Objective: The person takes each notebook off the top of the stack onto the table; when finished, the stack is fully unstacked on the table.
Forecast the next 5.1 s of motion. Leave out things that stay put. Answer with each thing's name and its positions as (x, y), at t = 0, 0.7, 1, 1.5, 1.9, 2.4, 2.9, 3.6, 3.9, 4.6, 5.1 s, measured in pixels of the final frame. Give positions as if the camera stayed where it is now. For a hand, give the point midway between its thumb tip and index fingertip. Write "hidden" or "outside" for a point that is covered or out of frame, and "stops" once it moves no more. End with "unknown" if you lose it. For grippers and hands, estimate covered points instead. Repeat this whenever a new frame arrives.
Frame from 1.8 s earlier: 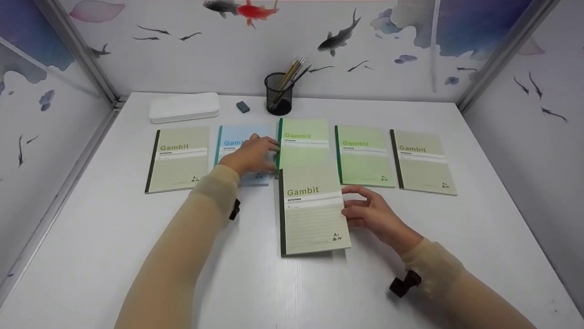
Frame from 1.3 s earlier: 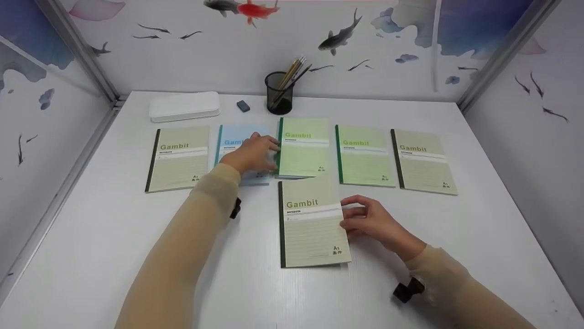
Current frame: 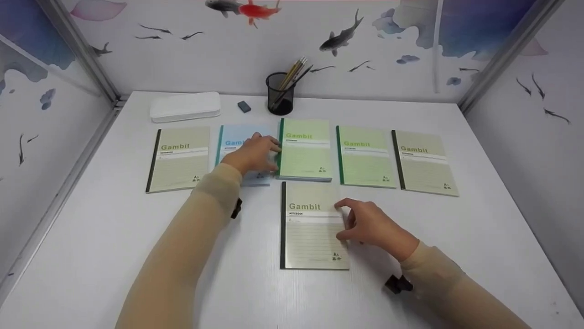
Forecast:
green notebook with green spine: (305, 147) (305, 147) (305, 147) (305, 147) (305, 147) (307, 148) (309, 148) (326, 149) (337, 154) (372, 182) (385, 206)
right hand: (341, 224) (337, 181) (339, 160) (334, 150) (331, 151) (333, 151) (338, 148) (355, 153) (367, 158) (403, 185) (416, 205)

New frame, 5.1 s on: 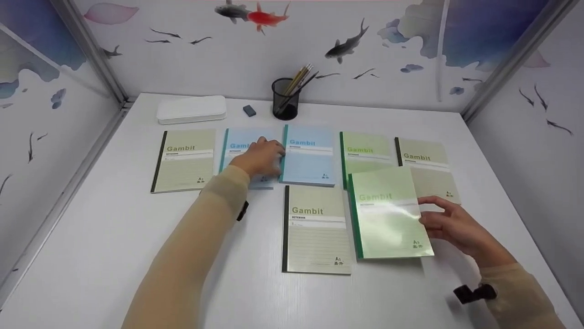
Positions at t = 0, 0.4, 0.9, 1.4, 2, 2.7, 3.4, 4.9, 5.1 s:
green notebook with green spine: (388, 212) (390, 227) (385, 236) stops
right hand: (418, 212) (420, 225) (416, 236) (413, 233) (410, 234) (361, 187) (335, 163) stops

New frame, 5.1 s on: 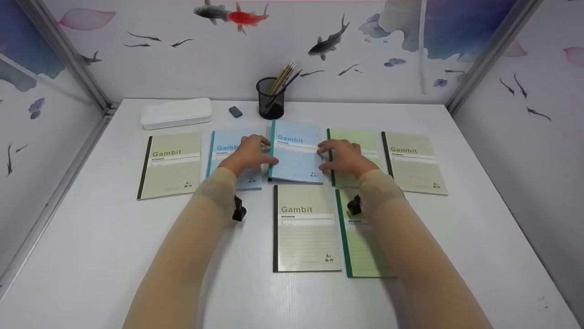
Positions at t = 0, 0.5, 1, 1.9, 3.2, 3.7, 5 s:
blue notebook with teal spine: (296, 151) (297, 150) (297, 149) (275, 151) (232, 217) (229, 229) (232, 236)
left hand: (279, 153) (277, 149) (278, 147) (252, 152) (206, 217) (209, 227) (216, 236)

